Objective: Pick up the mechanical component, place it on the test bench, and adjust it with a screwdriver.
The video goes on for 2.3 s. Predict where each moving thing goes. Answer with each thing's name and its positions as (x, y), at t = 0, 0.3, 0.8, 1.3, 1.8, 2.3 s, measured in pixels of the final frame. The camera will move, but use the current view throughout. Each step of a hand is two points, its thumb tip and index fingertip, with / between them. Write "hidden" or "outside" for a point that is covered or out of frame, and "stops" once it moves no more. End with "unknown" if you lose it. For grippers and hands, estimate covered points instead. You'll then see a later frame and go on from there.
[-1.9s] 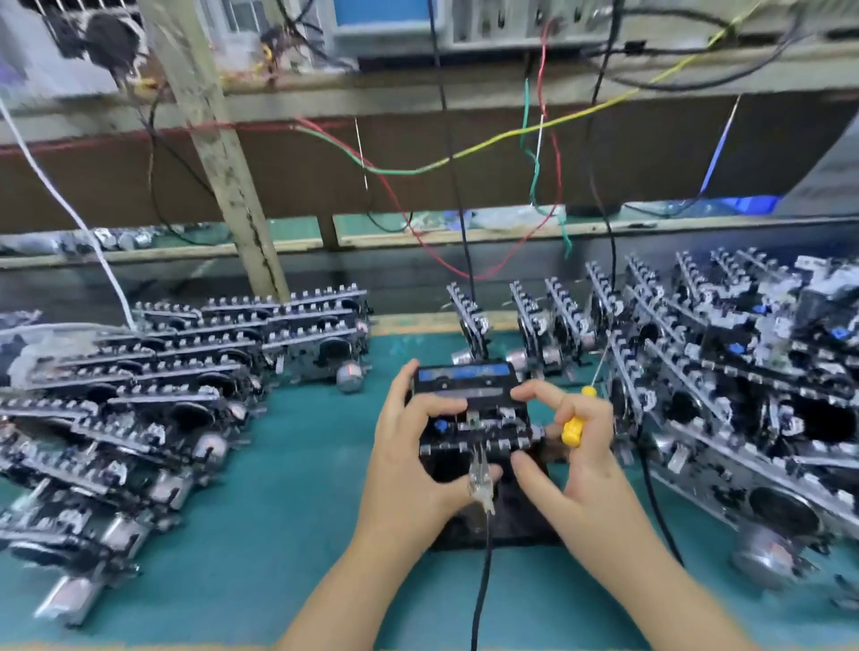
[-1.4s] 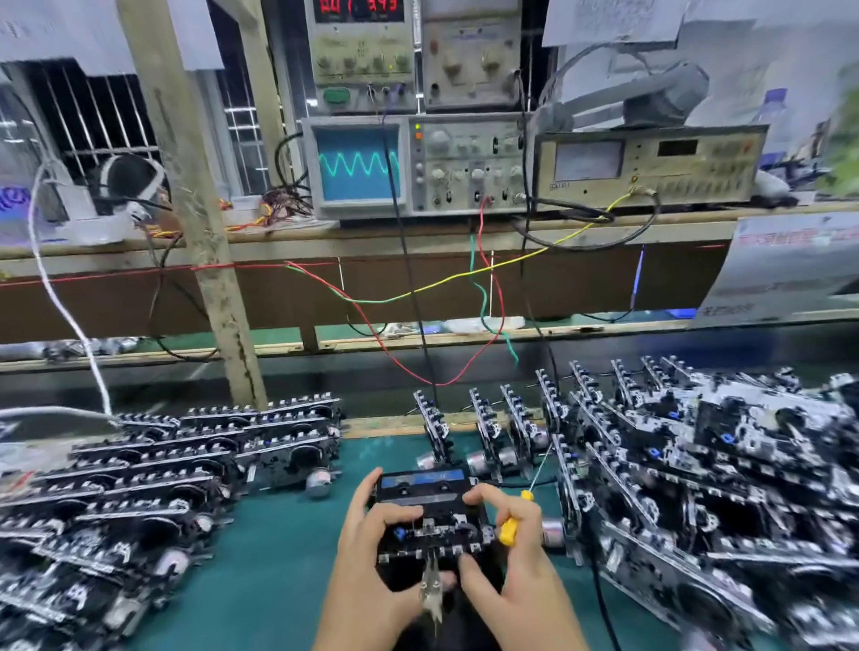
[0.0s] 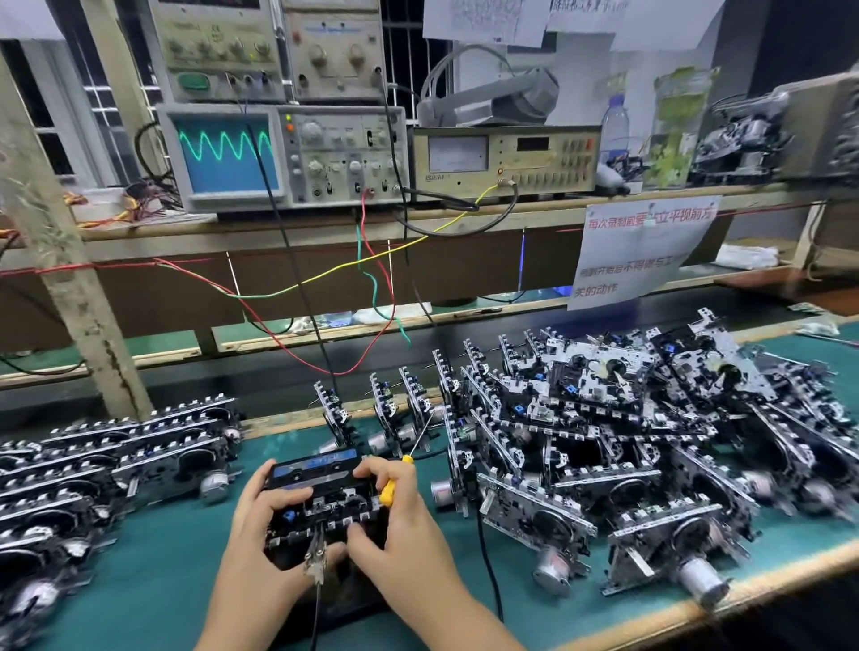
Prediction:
yellow-handled screwdriver: (397, 477) (397, 477) (405, 499) stops
right hand: (347, 525)/(360, 478) (348, 522)/(361, 477) (351, 542)/(374, 517) (352, 538)/(381, 515) (355, 538)/(371, 509) (359, 537)/(369, 511)

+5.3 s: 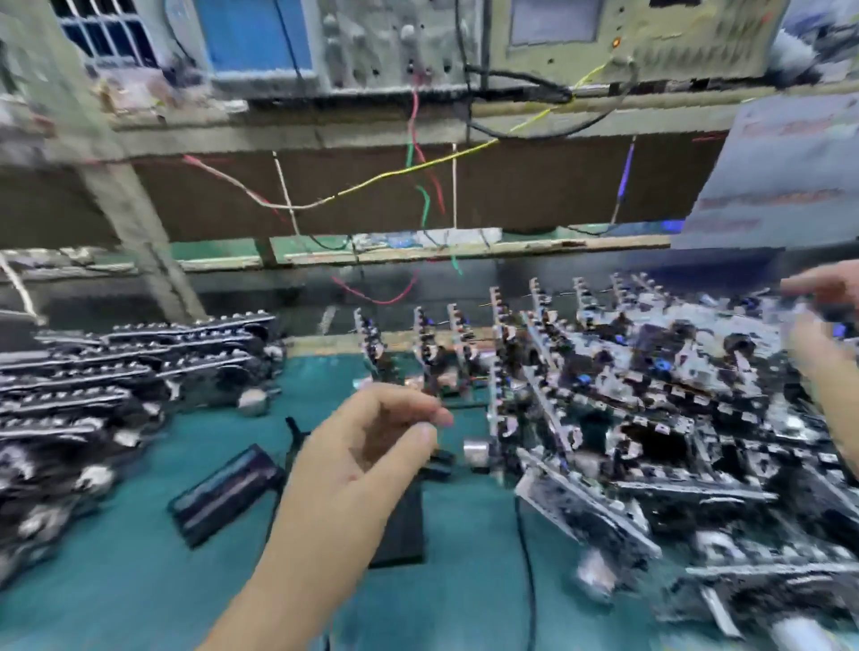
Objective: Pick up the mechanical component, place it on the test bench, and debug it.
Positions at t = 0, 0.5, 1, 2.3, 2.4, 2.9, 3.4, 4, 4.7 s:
yellow-handled screwdriver: hidden (245, 363) (265, 345) (366, 393) (378, 397) (386, 392) (403, 389) (398, 407) (405, 424)
black cassette tape with blue label: (225, 494) (225, 494) (225, 494) (225, 494) (225, 494) (251, 390) (316, 411) (322, 420) (322, 419)
metal cassette deck mechanism: (217, 381) (219, 377) (245, 379) (354, 439) (355, 439) (352, 439) (351, 450) stops
metal test clip with black cable: hidden (321, 586) (321, 586) (321, 586) (321, 586) (321, 586) (321, 586) (321, 586) (333, 507)
left hand: (432, 439)/(449, 422) (170, 363)/(189, 330) (185, 366)/(232, 352) (283, 488)/(304, 380) (274, 499)/(292, 382) (245, 436)/(251, 386) (309, 447)/(328, 418) (312, 483)/(336, 418) (352, 513)/(329, 438)

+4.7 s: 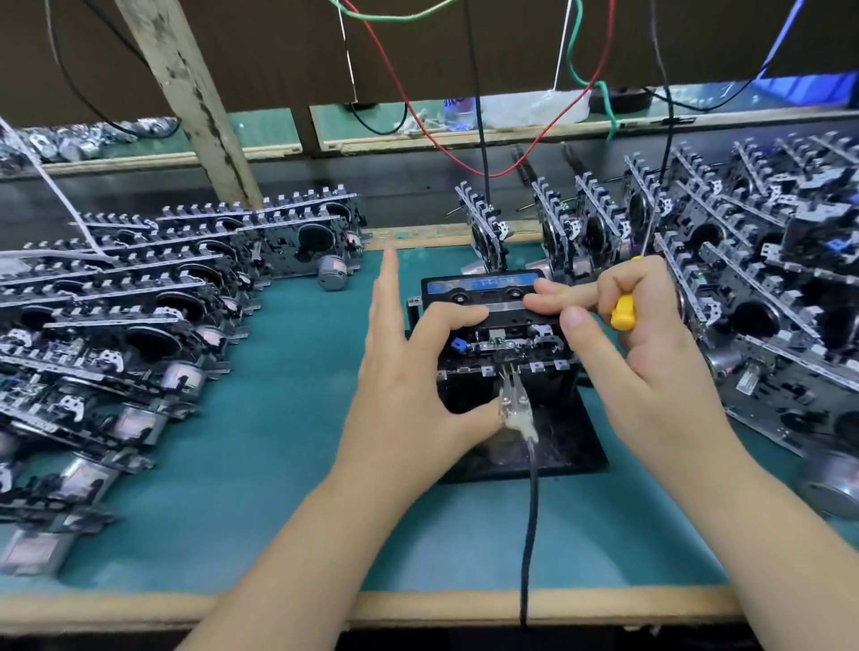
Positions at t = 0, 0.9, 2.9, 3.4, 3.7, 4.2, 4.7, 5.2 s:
yellow-handled screwdriver: (628, 298) (672, 202) (651, 317) (788, 327) (775, 308) (748, 294) (711, 306) (695, 314)
black cassette tape with blue label: (485, 299) (489, 293) (499, 303) (519, 298) (523, 289) (488, 304) (440, 324) (373, 353)
metal cassette deck mechanism: (499, 346) (504, 343) (515, 354) (531, 345) (519, 331) (420, 355) (403, 368) (416, 367)
metal test clip with black cable: (515, 405) (514, 385) (507, 410) (524, 496) stops
left hand: (522, 414)/(494, 324) (481, 318)/(415, 256) (519, 418)/(507, 322) (543, 343)/(527, 290) (560, 355)/(563, 233) (378, 279)/(479, 263) (437, 337)/(435, 272) (509, 412)/(387, 264)
right hand: (574, 310)/(603, 317) (642, 220)/(630, 213) (550, 398)/(609, 357) (830, 279)/(735, 289) (807, 288)/(784, 294) (796, 263)/(761, 285) (726, 263)/(713, 297) (704, 259)/(694, 320)

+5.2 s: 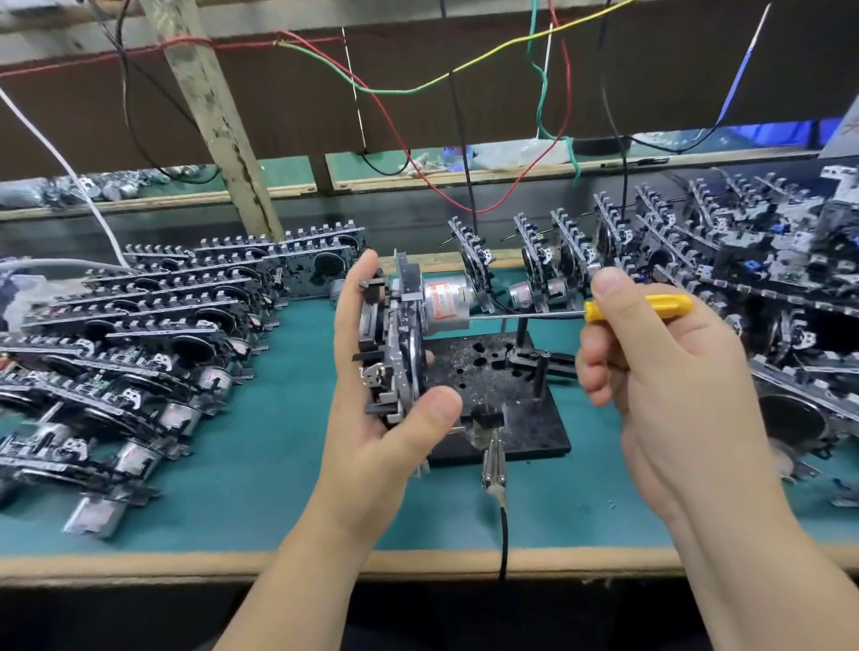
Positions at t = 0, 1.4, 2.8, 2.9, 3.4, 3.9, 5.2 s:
yellow-handled screwdriver: (601, 310) (591, 298) (644, 296) (639, 295) (579, 305) (550, 288) (581, 349)
black cassette tape with blue label: (372, 342) hidden (500, 311) (501, 315) (470, 310) stops
metal cassette deck mechanism: (403, 352) (400, 368) (500, 347) (502, 349) (476, 346) (476, 347) (485, 356)
metal test clip with black cable: (494, 464) (494, 464) (494, 464) (494, 464) (494, 464) (494, 464) (484, 400)
left hand: (463, 373)/(384, 279) (374, 317)/(450, 317) (524, 377)/(512, 274) (522, 375)/(511, 274) (424, 399)/(425, 265) (426, 388)/(421, 272) (494, 395)/(471, 327)
right hand: (604, 271)/(600, 314) (585, 285)/(585, 289) (664, 284)/(641, 284) (630, 274)/(608, 283) (550, 368)/(556, 318) (523, 380)/(538, 303) (532, 396)/(547, 355)

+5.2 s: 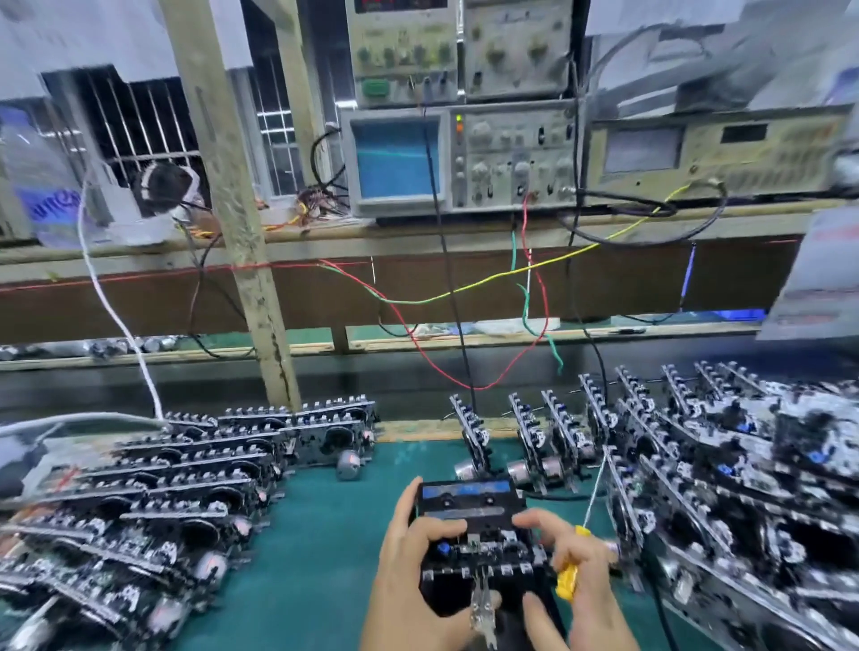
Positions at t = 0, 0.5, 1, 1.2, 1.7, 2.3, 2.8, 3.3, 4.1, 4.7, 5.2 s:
yellow-handled screwdriver: (576, 553) (602, 554) (591, 553) (593, 554) (592, 554) (586, 551) (552, 502) (531, 487) (533, 484) (541, 488) (571, 511)
metal test clip with black cable: (483, 611) (482, 605) (481, 603) (482, 602) (484, 603) (486, 603) outside outside outside (492, 605) (489, 614)
left hand: (494, 602)/(469, 522) (506, 611)/(476, 533) (501, 607)/(474, 532) (500, 606)/(473, 534) (508, 613)/(476, 530) (481, 604)/(468, 534) (425, 601)/(424, 469) (423, 594)/(423, 469) (431, 591)/(425, 469) (501, 607)/(478, 524) (498, 610)/(484, 536)
right hand: (533, 603)/(542, 563) (548, 591)/(567, 554) (539, 589)/(560, 559) (538, 589)/(560, 559) (537, 588)/(558, 556) (526, 589)/(547, 548) (524, 584)/(533, 509) (522, 597)/(514, 495) (523, 591)/(516, 497) (525, 586)/(528, 501) (527, 588)/(543, 526)

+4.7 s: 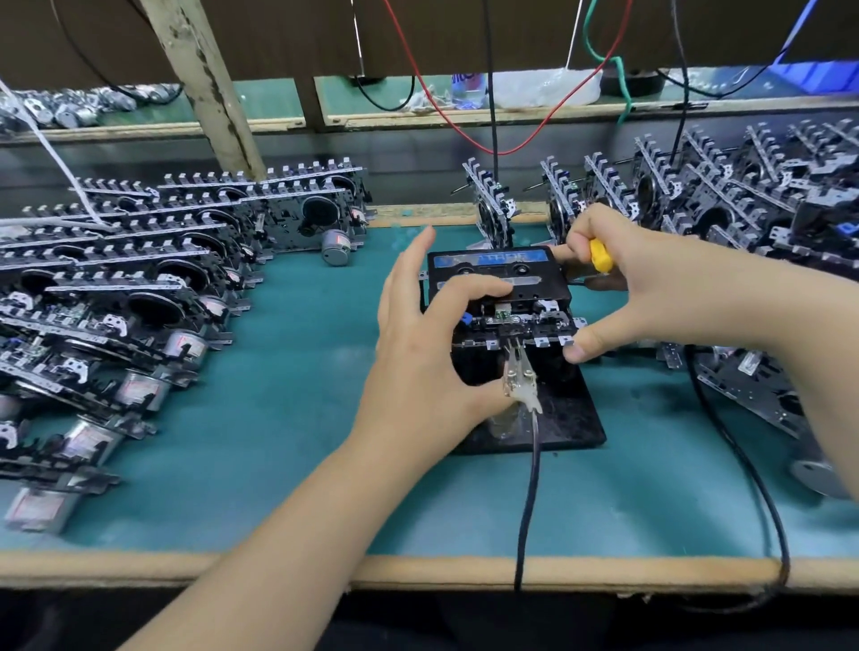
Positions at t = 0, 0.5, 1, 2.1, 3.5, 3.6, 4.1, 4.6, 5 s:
yellow-handled screwdriver: (600, 252) (654, 270) (628, 311) (674, 346) (647, 381) (647, 380) (641, 368) (624, 311) (634, 350)
metal test clip with black cable: (521, 378) (518, 387) (511, 378) (514, 379) (527, 464) (527, 464) (525, 437) (516, 383) (516, 381)
left hand: (530, 382)/(511, 294) (525, 385)/(522, 305) (540, 381)/(532, 292) (517, 383)/(514, 298) (497, 375)/(511, 322) (498, 368)/(508, 325) (506, 406)/(505, 313) (516, 375)/(504, 302) (522, 379)/(519, 308)
right hand: (560, 361)/(578, 269) (573, 360)/(612, 289) (546, 379)/(542, 316) (585, 378)/(633, 352) (532, 415)/(609, 413) (532, 416)/(609, 410) (541, 393)/(603, 394) (555, 363)/(577, 334) (552, 385)/(554, 352)

